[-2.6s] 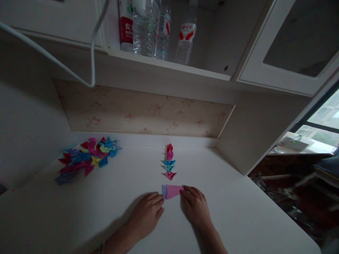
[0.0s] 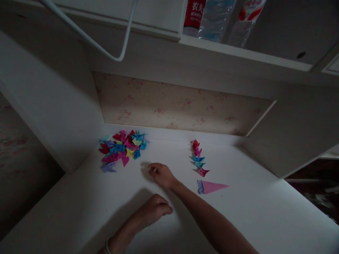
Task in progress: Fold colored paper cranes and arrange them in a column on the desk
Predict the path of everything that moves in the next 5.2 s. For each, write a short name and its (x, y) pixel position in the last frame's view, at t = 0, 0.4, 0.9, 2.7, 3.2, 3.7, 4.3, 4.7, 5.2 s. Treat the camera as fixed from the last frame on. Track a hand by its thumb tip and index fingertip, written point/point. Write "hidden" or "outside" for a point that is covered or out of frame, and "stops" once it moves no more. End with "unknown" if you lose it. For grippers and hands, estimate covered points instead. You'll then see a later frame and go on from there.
blue paper crane: (137, 153) (135, 153) (147, 155) (209, 159) stops
left hand: (169, 211)/(162, 214) (169, 208)/(167, 211) (175, 201)/(163, 207) (172, 194)/(162, 202) (173, 194)/(163, 204) (178, 196)/(167, 207) (177, 194)/(166, 205) (176, 194)/(167, 205) (149, 149)/(145, 150)
right hand: (150, 170)/(147, 168) (131, 158)/(134, 155) (151, 159)/(149, 155) (216, 159)/(213, 158) (224, 164)/(221, 161) (239, 201)/(233, 198) (236, 200)/(230, 197) stops

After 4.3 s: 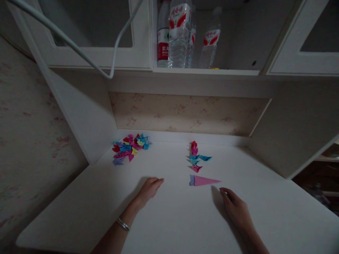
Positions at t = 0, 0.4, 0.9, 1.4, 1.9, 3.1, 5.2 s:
blue paper crane: (146, 146) (146, 146) (146, 146) (149, 145) (158, 159) (160, 167) hidden
left hand: (165, 179)/(157, 188) (164, 180)/(158, 188) (150, 148)/(147, 149) (150, 143)/(148, 144) (157, 155)/(155, 157) (161, 160)/(162, 162) unknown

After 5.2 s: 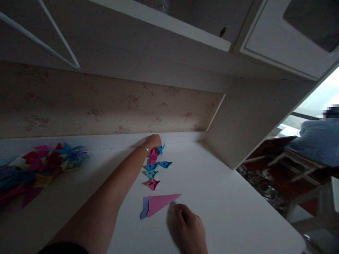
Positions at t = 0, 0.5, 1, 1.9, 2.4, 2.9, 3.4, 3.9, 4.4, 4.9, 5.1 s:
light green paper crane: (67, 165) (67, 165) (67, 165) (67, 165) (67, 165) (70, 165) (72, 165) (80, 189) (87, 218) (91, 224) (139, 193)
right hand: (178, 207)/(173, 209) (179, 207)/(173, 210) (179, 208)/(173, 209) (175, 216)/(174, 213) (69, 205)/(71, 200) (40, 169)/(60, 163) (53, 172)/(65, 168) (69, 198)/(72, 187) (79, 223)/(88, 204) (91, 226)/(99, 227) (140, 202)/(142, 199)

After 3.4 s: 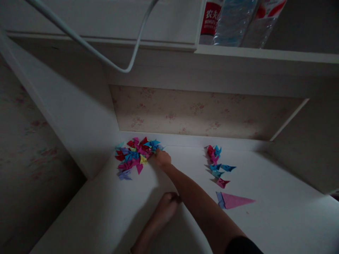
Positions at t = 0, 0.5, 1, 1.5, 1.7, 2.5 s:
light green paper crane: (157, 153) (170, 170) (182, 192) (186, 197) (217, 186) (241, 169)
left hand: (183, 196)/(183, 206) (173, 183)/(172, 192) (180, 190)/(179, 194) (185, 195)/(182, 197) stops
right hand: (153, 155)/(155, 154) (171, 174)/(168, 167) (188, 192)/(183, 182) (196, 197)/(197, 200) (227, 192)/(224, 191) (252, 169)/(246, 169)

